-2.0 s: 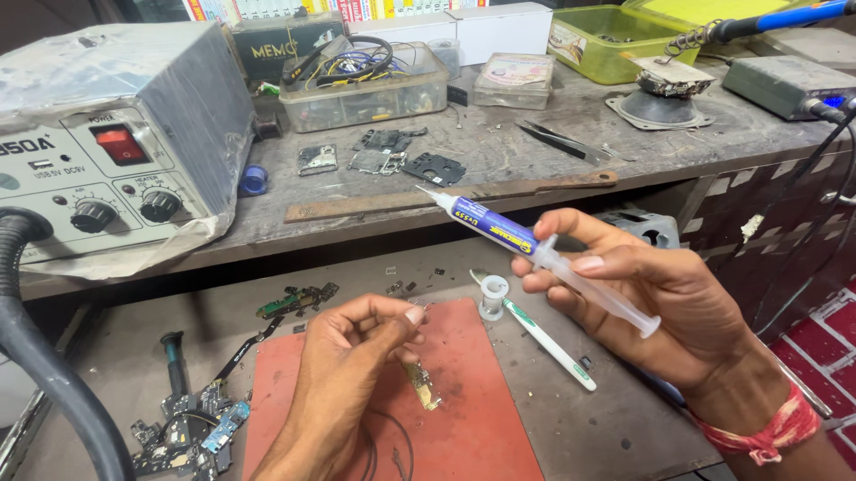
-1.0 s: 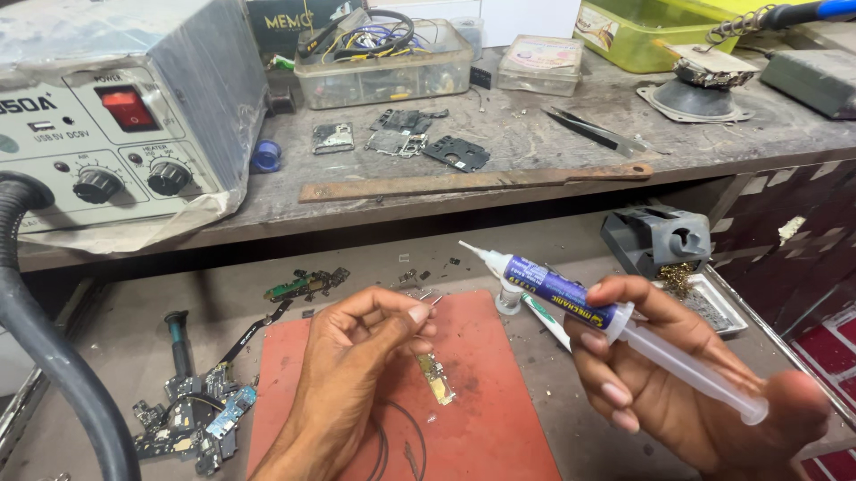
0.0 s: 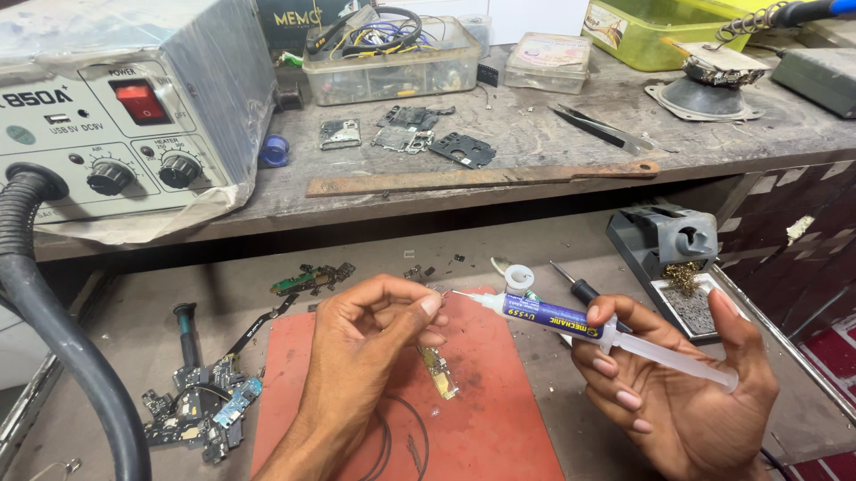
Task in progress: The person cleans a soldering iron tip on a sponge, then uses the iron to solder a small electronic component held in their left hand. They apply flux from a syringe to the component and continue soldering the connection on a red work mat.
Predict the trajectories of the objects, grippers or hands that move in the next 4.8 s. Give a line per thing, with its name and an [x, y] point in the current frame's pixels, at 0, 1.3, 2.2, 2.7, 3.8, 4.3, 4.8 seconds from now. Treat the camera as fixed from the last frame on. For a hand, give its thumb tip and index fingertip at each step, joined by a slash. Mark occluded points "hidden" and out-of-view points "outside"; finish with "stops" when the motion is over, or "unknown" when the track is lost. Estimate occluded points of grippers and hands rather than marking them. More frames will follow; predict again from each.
short thin wire: [443, 295] [448, 305] [450, 309] stops
left hand: [430, 304]/[440, 305] [434, 310]/[444, 313] [437, 316]/[444, 314] stops

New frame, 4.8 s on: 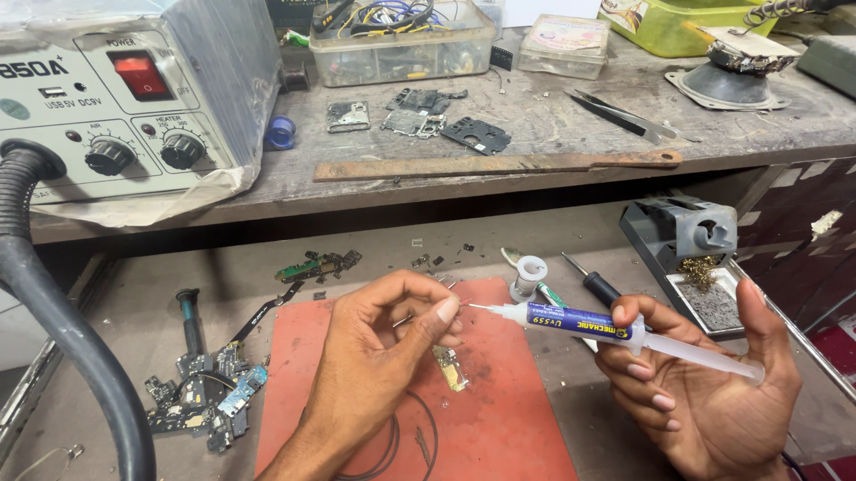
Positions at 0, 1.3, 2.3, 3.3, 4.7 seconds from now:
flux syringe with blue label: [623, 334] [584, 165] [522, 313] [532, 311] [532, 311]
blue-gray soldering iron with black grip: [641, 326] [641, 326] [641, 326] [641, 326] [673, 373]
short thin wire: [461, 305] [469, 306] [452, 305] [479, 317] [488, 347]
left hand: [451, 311]/[458, 309] [459, 313]/[465, 316] [444, 312]/[448, 315] [470, 324]/[473, 323] [483, 346]/[471, 358]
right hand: [761, 281]/[625, 322] [592, 191]/[575, 137] [540, 369]/[515, 313] [641, 337]/[663, 313] [650, 387]/[643, 344]

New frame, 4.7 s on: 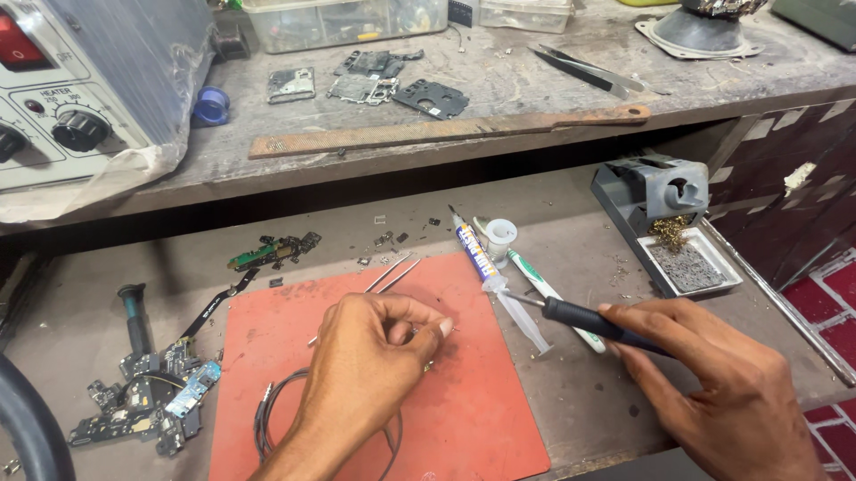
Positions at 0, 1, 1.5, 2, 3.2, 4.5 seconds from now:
blue-gray soldering iron with black grip: [639, 339] [641, 300] [697, 285] [711, 310] [654, 322] [632, 324]
short thin wire: [453, 323] [449, 323] [453, 324] [479, 356] [482, 372] [476, 373]
left hand: [448, 323]/[437, 336] [443, 327]/[431, 334] [446, 326]/[436, 333] [465, 360]/[461, 360] [466, 381]/[470, 367] [460, 377]/[471, 367]
right hand: [620, 353]/[612, 310] [619, 316]/[636, 275] [667, 285]/[666, 274] [691, 306]/[732, 283] [647, 330]/[661, 298] [628, 328]/[638, 310]

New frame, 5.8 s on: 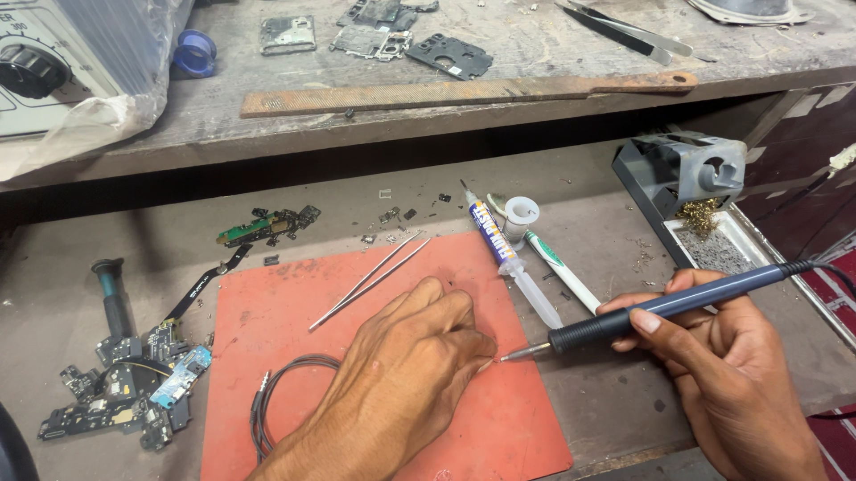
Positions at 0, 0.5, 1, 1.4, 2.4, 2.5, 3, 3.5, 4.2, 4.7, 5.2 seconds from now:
right hand: [650, 315]/[660, 293] [657, 311]/[670, 287] [657, 312]/[669, 289] [654, 317]/[662, 299] [646, 318]/[654, 305] [647, 318]/[655, 301] [650, 320]/[657, 307] [650, 316]/[661, 305] [644, 314]/[655, 302] [660, 311]/[674, 293] [667, 309]/[682, 295]

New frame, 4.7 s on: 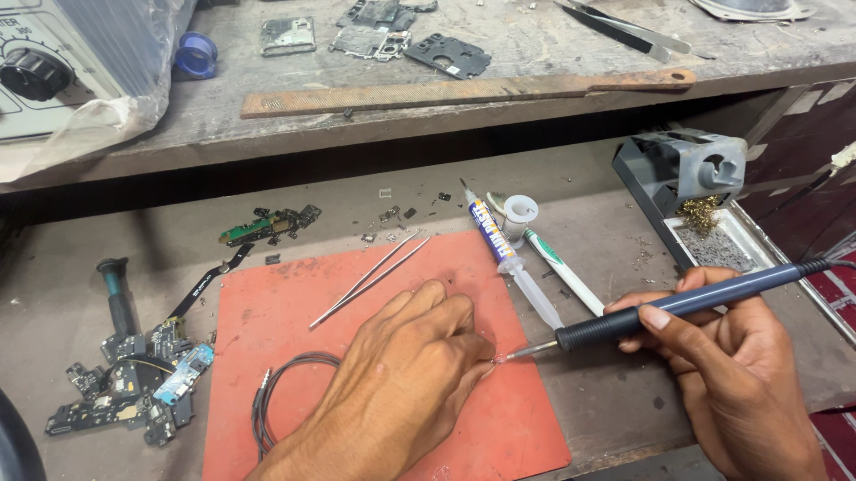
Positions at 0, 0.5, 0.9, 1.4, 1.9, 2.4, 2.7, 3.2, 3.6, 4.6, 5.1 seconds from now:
left hand: [485, 377]/[485, 360] [479, 369]/[486, 356] [486, 364]/[476, 355] [482, 364]/[475, 353] [468, 368]/[484, 354] stops

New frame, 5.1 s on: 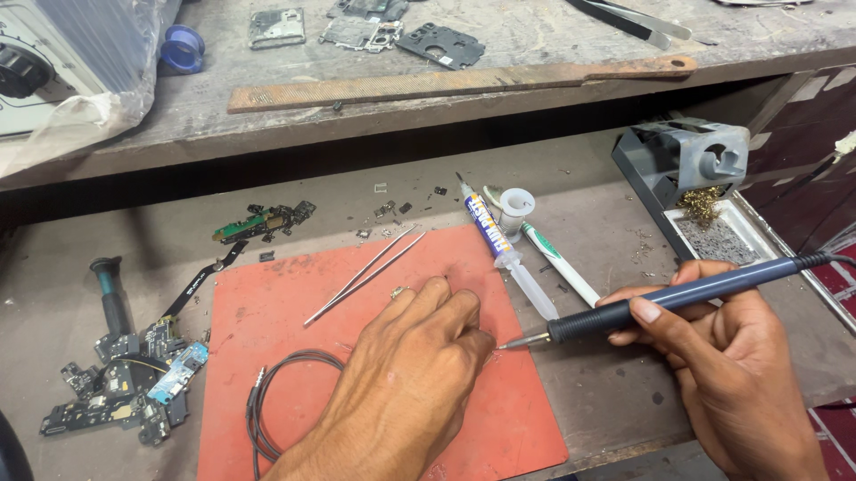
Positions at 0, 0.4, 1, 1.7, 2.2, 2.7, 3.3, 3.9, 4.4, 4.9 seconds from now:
blue-gray soldering iron with black grip: [659, 302] [699, 299] [726, 303] [740, 296] [725, 300] stops
right hand: [653, 302]/[669, 285] [687, 286]/[709, 295] [726, 277]/[725, 297] [749, 272]/[753, 294] [725, 277]/[725, 296] [724, 280]/[730, 295] [713, 283]/[720, 289] [710, 284]/[719, 289] [711, 286]/[720, 291] [718, 278]/[723, 291]

